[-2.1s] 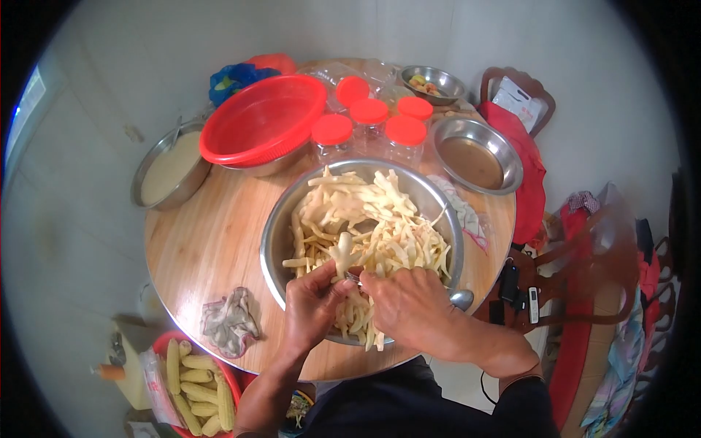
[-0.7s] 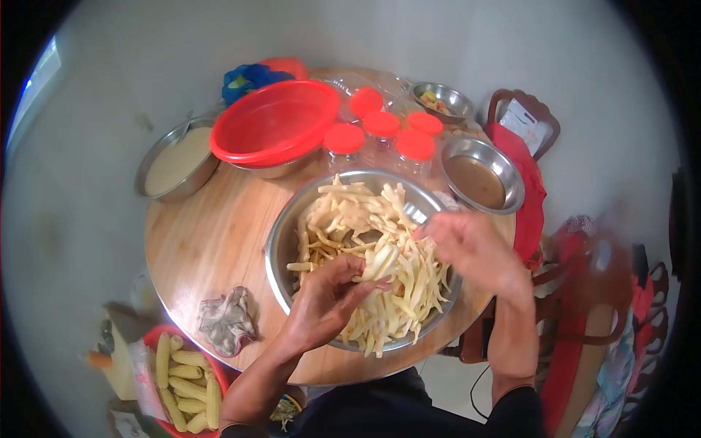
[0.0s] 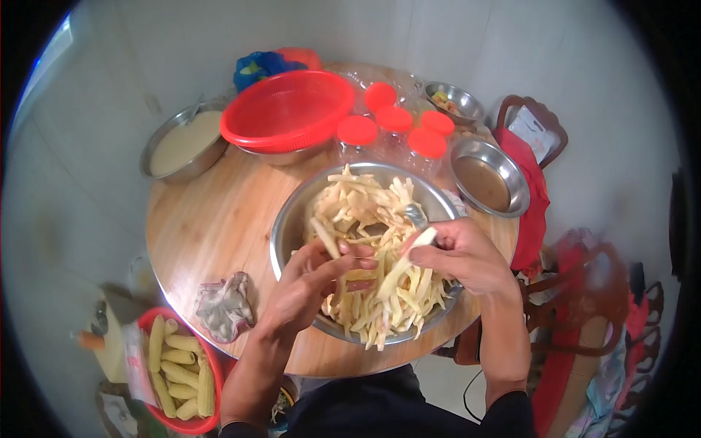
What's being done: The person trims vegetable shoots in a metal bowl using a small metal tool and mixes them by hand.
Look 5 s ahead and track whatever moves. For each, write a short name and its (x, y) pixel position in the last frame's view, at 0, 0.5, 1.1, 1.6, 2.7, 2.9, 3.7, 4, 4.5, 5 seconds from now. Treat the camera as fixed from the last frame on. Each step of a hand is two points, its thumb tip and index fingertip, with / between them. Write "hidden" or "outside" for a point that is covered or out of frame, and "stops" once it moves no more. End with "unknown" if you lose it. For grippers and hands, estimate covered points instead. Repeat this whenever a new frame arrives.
metal spoon: (425, 228) (406, 244) (413, 277) (419, 282) (428, 246) (435, 247) (461, 254) (476, 251) (419, 277) (406, 286)
pale yellow vegetable shoot: (367, 263) (353, 252) (361, 255) (369, 259) (377, 263) (373, 264) (349, 259) (337, 245) (352, 259) (363, 259)
left hand: (350, 251)/(355, 241) (373, 267)/(373, 247) (377, 269)/(375, 245) (375, 273)/(370, 245) (389, 272)/(389, 259) (386, 266)/(388, 258) (363, 271)/(361, 256) (357, 256)/(347, 240) (363, 265)/(367, 253) (368, 276)/(370, 271)
right hand: (411, 255)/(406, 257) (408, 251)/(400, 234) (403, 278)/(402, 274) (404, 284)/(402, 280) (395, 262)/(399, 261) (404, 263)/(402, 256) (441, 263)/(431, 261) (465, 258)/(455, 250) (421, 282)/(413, 262) (404, 292)/(394, 270)

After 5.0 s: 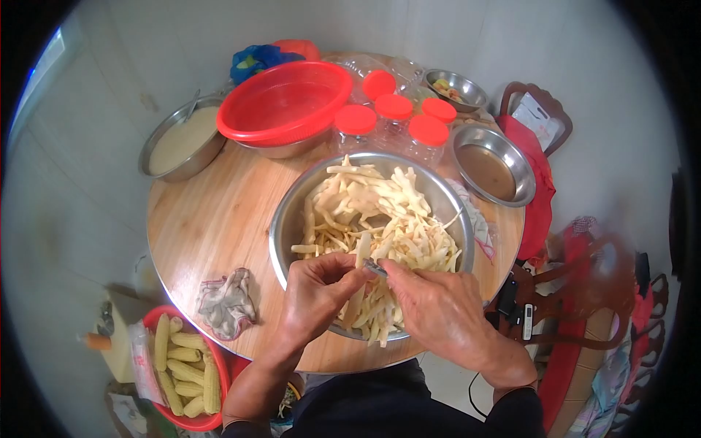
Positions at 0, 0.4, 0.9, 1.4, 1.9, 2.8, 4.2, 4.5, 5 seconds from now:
metal spoon: (407, 281) (410, 288) (422, 273) (414, 238) (420, 240) (435, 245) (410, 280) (409, 283) (419, 294)
pale yellow vegetable shoot: (363, 254) (366, 259) (369, 245) (378, 255) (368, 252) hidden hidden hidden hidden
short pale yellow vegetable shoot: (306, 249) (306, 249) (306, 249) (306, 249) (306, 249) hidden (366, 256) (364, 258) (366, 262)
left hand: (368, 271)/(370, 266) (367, 277)/(366, 274) (370, 264)/(365, 259) (378, 272)/(374, 264) (371, 260)/(378, 263) (336, 255)/(341, 241) (374, 273)/(377, 260) stops
right hand: (405, 288)/(394, 265) (406, 299)/(398, 277) (397, 269)/(399, 268) (401, 236)/(404, 246) (385, 254)/(387, 261) (411, 258)/(429, 265) (413, 293)/(398, 259) (408, 297)/(394, 266) (404, 303)/(394, 279)

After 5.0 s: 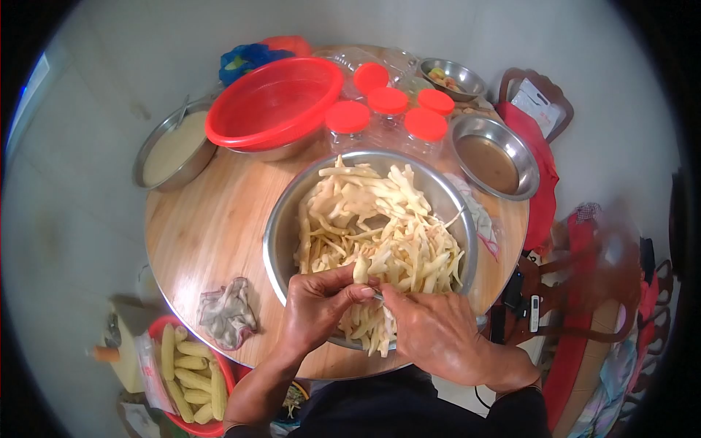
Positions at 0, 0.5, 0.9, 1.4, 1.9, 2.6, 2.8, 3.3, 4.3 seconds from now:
metal spoon: (418, 306) (431, 233) (421, 266) (437, 262) (416, 264) (421, 303) (423, 307) (418, 281) (439, 269)
short pale yellow vegetable shoot: (361, 274) (374, 276) (377, 276) (368, 289) (361, 287) (357, 289) (357, 293) (365, 306) hidden
left hand: (373, 289)/(374, 273) (381, 305)/(372, 272) (377, 292)/(370, 283) (350, 280)/(353, 270) (379, 299)/(376, 280) (370, 293)/(371, 285) (371, 297)/(370, 289) (388, 309)/(380, 269) (333, 306)/(333, 279)
right hand: (403, 316)/(392, 290) (428, 252)/(431, 250) (396, 280)/(409, 281) (411, 273)/(408, 278) (415, 275)/(407, 257) (413, 312)/(402, 288) (415, 316)/(406, 298) (398, 282)/(399, 279) (420, 275)/(431, 270)

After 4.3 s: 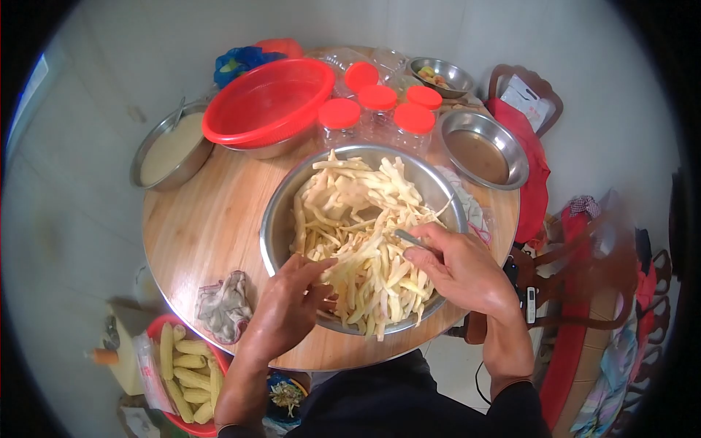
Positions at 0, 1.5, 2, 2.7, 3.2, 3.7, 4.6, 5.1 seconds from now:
metal spoon: (429, 249) (409, 288) (409, 277) (398, 243) (411, 248) (415, 246) (416, 234) (397, 269)
short pale yellow vegetable shoot: hidden (354, 268) (351, 259) (360, 269) (337, 272) hidden hidden hidden
long branched pale vegetable shoot: (300, 233) (300, 233) (300, 233) (300, 233) (300, 233) (300, 233) (302, 203) (327, 236)
left hand: (329, 289)/(329, 263) (354, 280)/(354, 268) (356, 278)/(353, 261) (358, 283)/(361, 270) (339, 269)/(340, 272) (285, 228)/(289, 217) (299, 202)/(305, 200) (347, 269)/(347, 249)
right hand: (412, 254)/(422, 251) (388, 292)/(385, 287) (381, 273)/(387, 278) (387, 236)/(394, 243) (382, 267)/(394, 277) (389, 263)/(413, 261) (420, 244)/(402, 234) (393, 281)/(375, 254)

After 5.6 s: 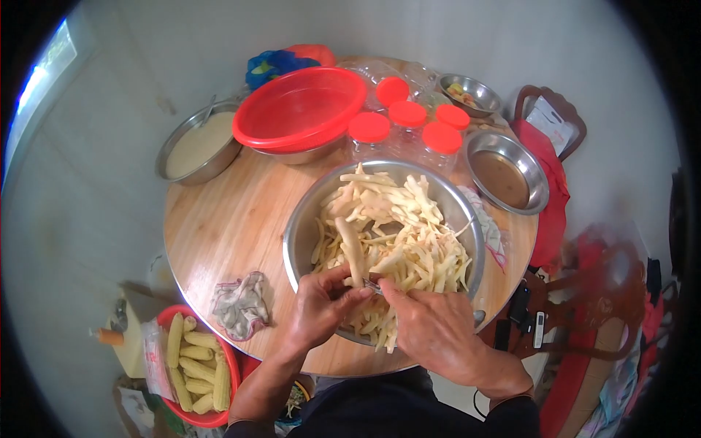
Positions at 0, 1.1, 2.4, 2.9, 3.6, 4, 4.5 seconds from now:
metal spoon: (418, 300) (416, 253) (431, 245) (428, 240) (436, 295) (435, 301) (437, 242)
long branched pale vegetable shoot: (354, 255) (392, 269) (388, 279) (368, 253) (370, 264) (374, 263) (392, 268)
left hand: (371, 288)/(373, 268) (388, 299)/(390, 286) (395, 299)/(407, 285) (385, 277)/(390, 265) (384, 283)/(385, 284) (382, 287)/(384, 288) (396, 292)/(396, 290)
right hand: (403, 311)/(391, 283) (391, 274)/(415, 276) (392, 240)/(382, 254) (427, 247)/(421, 242) (424, 305)/(413, 274) (418, 309)/(413, 290) (436, 248)/(437, 252)

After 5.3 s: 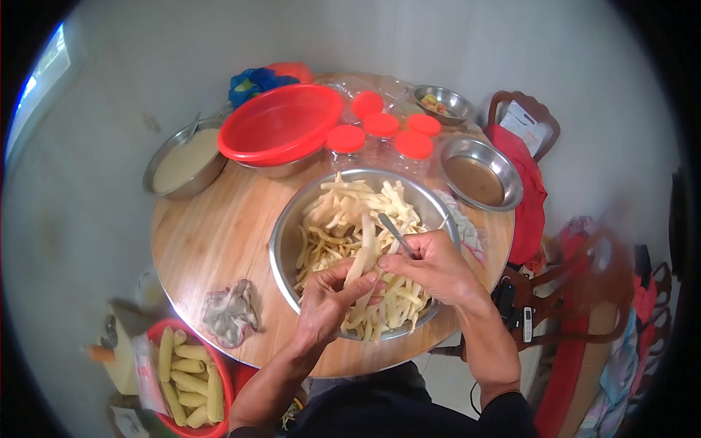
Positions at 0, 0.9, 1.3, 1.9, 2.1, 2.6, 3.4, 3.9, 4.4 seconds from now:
metal spoon: (406, 245) (457, 260) (434, 261) (410, 295) (411, 298) (423, 300) (404, 272) (468, 242) (437, 240)
long branched pale vegetable shoot: (363, 261) (322, 257) (346, 260) (354, 268) (357, 272) (368, 277) (349, 268) (291, 249) (305, 249)
left hand: (375, 276)/(379, 268) (335, 265)/(339, 258) (360, 283)/(365, 280) (364, 291)/(366, 285) (365, 292)/(367, 282) (378, 297)/(372, 260) (361, 287)/(361, 281) (310, 262)/(308, 260) (308, 251)/(319, 237)
right hand: (380, 263)/(388, 272) (432, 247)/(435, 258) (436, 265)/(433, 259) (400, 303)/(391, 285) (403, 307)/(391, 289) (398, 301)/(397, 297) (383, 293)/(395, 289) (440, 252)/(456, 259) (417, 258)/(419, 247)

